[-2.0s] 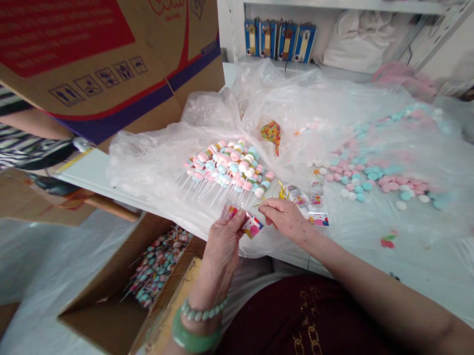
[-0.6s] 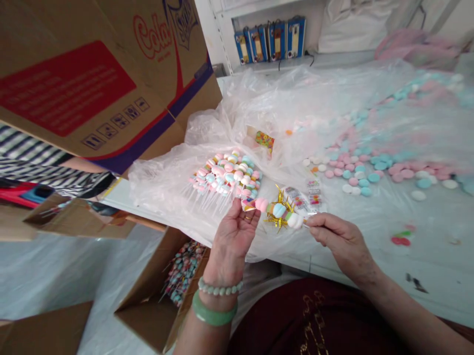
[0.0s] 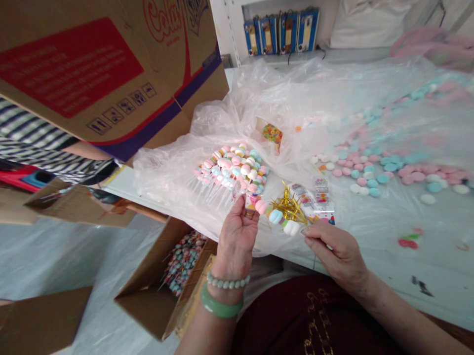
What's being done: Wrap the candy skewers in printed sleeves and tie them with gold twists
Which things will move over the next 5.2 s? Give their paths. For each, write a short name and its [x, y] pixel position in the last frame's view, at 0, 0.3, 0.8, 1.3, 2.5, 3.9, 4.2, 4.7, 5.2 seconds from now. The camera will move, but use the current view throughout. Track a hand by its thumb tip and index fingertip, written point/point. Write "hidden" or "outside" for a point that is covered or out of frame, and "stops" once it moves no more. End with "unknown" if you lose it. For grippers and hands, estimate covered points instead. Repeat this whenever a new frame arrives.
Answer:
marshmallow skewer with white bottom candy: [276, 216] [273, 216] [268, 212] [267, 214] [266, 214] [260, 215] [255, 220] [253, 215] [253, 216]
clear printed candy sleeve: [241, 195] [246, 201] [243, 200] [245, 200] [240, 193] [224, 198] [229, 197] [235, 199] [236, 200]
left hand: [244, 196]/[244, 191] [246, 200]/[246, 197] [244, 201]/[244, 201] [247, 200]/[248, 200] [252, 200]/[259, 202] [233, 189]/[245, 195] [235, 192]/[248, 201] [245, 194]/[255, 207] [236, 193]/[242, 194]
right hand: [310, 239]/[303, 241] [305, 230]/[299, 233] [293, 225]/[291, 229] [290, 231]/[290, 237] [284, 236]/[287, 248] [279, 234]/[281, 240] [273, 240]/[276, 248] [266, 234]/[273, 235] [265, 231]/[272, 236]

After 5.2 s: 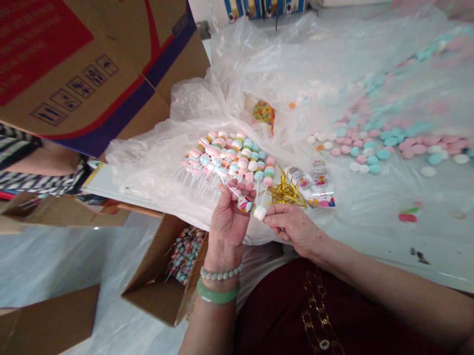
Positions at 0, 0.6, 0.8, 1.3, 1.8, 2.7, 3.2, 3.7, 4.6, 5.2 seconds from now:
marshmallow skewer with white bottom candy: [248, 206] [247, 212] [245, 214] [243, 213] [242, 213] [250, 207] [250, 205] [246, 202] [236, 196] [252, 191]
clear printed candy sleeve: [228, 190] [224, 198] [220, 199] [214, 200] [214, 200] [219, 191] [225, 190] [233, 191] [232, 193] [250, 190]
left hand: [227, 183]/[235, 183] [227, 192]/[232, 190] [223, 194]/[230, 190] [207, 195]/[217, 186] [205, 198]/[213, 187] [226, 187]/[234, 187] [230, 188]/[240, 187] [236, 188]/[251, 191] [234, 188]/[244, 188] [274, 202]/[275, 211]
right hand: [263, 220]/[270, 225] [268, 222]/[271, 231] [266, 225]/[269, 233] [266, 225]/[270, 233] [264, 225]/[269, 231] [271, 219]/[277, 225] [270, 224]/[273, 224] [264, 220]/[267, 222] [269, 215]/[273, 224] [280, 205]/[273, 209]

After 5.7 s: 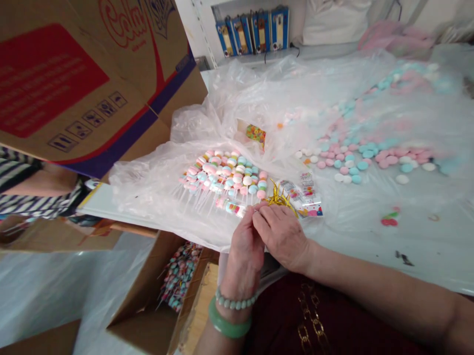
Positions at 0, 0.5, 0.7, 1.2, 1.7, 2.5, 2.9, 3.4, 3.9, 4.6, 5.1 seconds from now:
marshmallow skewer with white bottom candy: [235, 209] [238, 193] [269, 195] [244, 189] [237, 184] [256, 191] [266, 195] [269, 193] [292, 294] [246, 261] hidden
clear printed candy sleeve: [234, 208] [238, 193] [269, 195] [244, 189] [237, 184] [256, 191] [266, 195] [269, 193] [292, 294] [246, 261] hidden
gold twist tie: hidden hidden hidden hidden [272, 188] [268, 215] [260, 213] [257, 209] [256, 218] [253, 234] hidden
left hand: [255, 206]/[262, 206] [259, 212]/[266, 223] [270, 213]/[274, 223] [244, 207]/[248, 215] [245, 207]/[247, 213] [257, 213]/[257, 220] [265, 213]/[263, 223] [266, 212]/[263, 226] [274, 268]/[266, 270] [242, 237]/[265, 246] unknown
right hand: [259, 223]/[255, 224] [263, 212]/[263, 211] [257, 198]/[258, 195] [275, 181]/[273, 184] [273, 179]/[271, 182] [274, 219]/[270, 219] [271, 213]/[263, 217] [269, 215]/[273, 214] [282, 260]/[279, 269] [255, 229]/[260, 236] [270, 218]/[271, 225]

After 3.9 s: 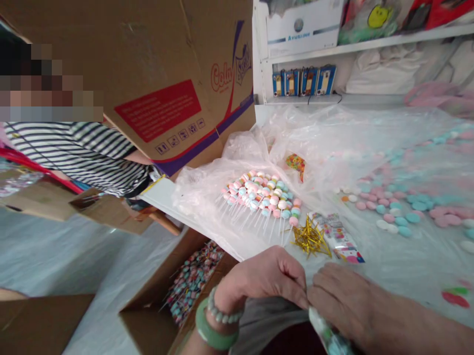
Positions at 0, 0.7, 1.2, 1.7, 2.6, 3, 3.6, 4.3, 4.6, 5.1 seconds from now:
marshmallow skewer with white bottom candy: [330, 337] [281, 283] hidden hidden hidden hidden hidden hidden hidden hidden
clear printed candy sleeve: [330, 337] [281, 283] hidden hidden hidden hidden hidden hidden hidden hidden
gold twist tie: [292, 242] [291, 257] hidden hidden hidden hidden hidden hidden hidden hidden
marshmallow skewer with pink ends: [295, 212] [295, 212] [295, 212] [295, 212] [295, 212] [295, 212] [299, 214] [308, 203] [311, 202] [296, 213]
clear printed candy sleeve: hidden hidden [338, 229] [344, 225] [339, 226] [301, 244] [251, 229] [279, 223] [288, 214] [291, 221]
left hand: [312, 299]/[301, 299] [285, 256]/[301, 273] unknown
right hand: [319, 294]/[314, 303] [293, 253]/[296, 261] [304, 245]/[304, 253] [349, 228]/[347, 229] [344, 220]/[342, 221] [312, 244]/[315, 253] [305, 232]/[306, 239] [325, 223]/[326, 223] [327, 223]/[330, 226] [303, 229]/[305, 233]

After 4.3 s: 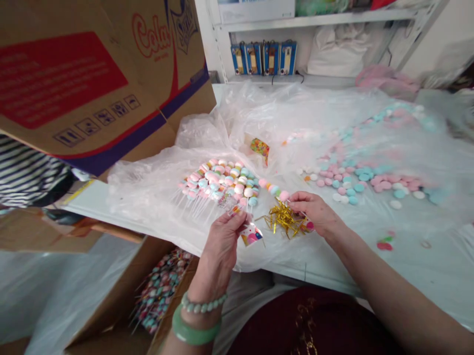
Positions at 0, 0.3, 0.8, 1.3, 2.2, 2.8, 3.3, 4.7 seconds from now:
marshmallow skewer with pink ends: [273, 189] [274, 188] [260, 201] [271, 205] [260, 221] [259, 224] [257, 220] [252, 214]
clear printed candy sleeve: [238, 216] [247, 205] [253, 212] [218, 203] [224, 207] [224, 210] [229, 210] [250, 211]
left hand: [248, 212]/[247, 217] [249, 197]/[247, 206] [258, 208]/[258, 211] [215, 206]/[217, 207] [232, 208]/[231, 207] [237, 210]/[237, 210] [241, 209]/[242, 208] [268, 219]/[261, 222]
right hand: [288, 207]/[290, 207] [289, 208]/[292, 210] [266, 217]/[270, 220] [285, 226]/[286, 230] [280, 237]/[281, 243] [274, 238]/[278, 244] [280, 235]/[272, 238] [270, 226]/[260, 215]

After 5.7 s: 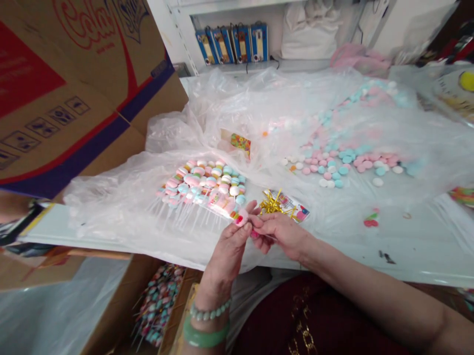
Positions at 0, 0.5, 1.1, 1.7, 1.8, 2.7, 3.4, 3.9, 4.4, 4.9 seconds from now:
marshmallow skewer with pink ends: [224, 205] [256, 196] [239, 198] [256, 196] [256, 197] [289, 307] [228, 318] [146, 350] hidden hidden
clear printed candy sleeve: [224, 205] [256, 196] [239, 198] [256, 196] [256, 197] [289, 307] [228, 318] [146, 350] hidden hidden
gold twist tie: hidden hidden [279, 201] [258, 215] [259, 214] hidden [232, 275] [175, 329] hidden hidden
left hand: [254, 224]/[254, 223] [253, 215]/[255, 220] [243, 215]/[244, 223] [259, 216]/[257, 223] [262, 215]/[261, 221] [266, 290]/[253, 292] [219, 273]/[246, 303] unknown
right hand: [251, 223]/[254, 235] [272, 190]/[269, 193] [281, 194]/[280, 199] [268, 212]/[266, 221] [265, 212]/[264, 221] [270, 295]/[272, 301] [233, 280]/[247, 285] [227, 282]/[227, 296] [294, 210]/[293, 209] [307, 200]/[305, 205]

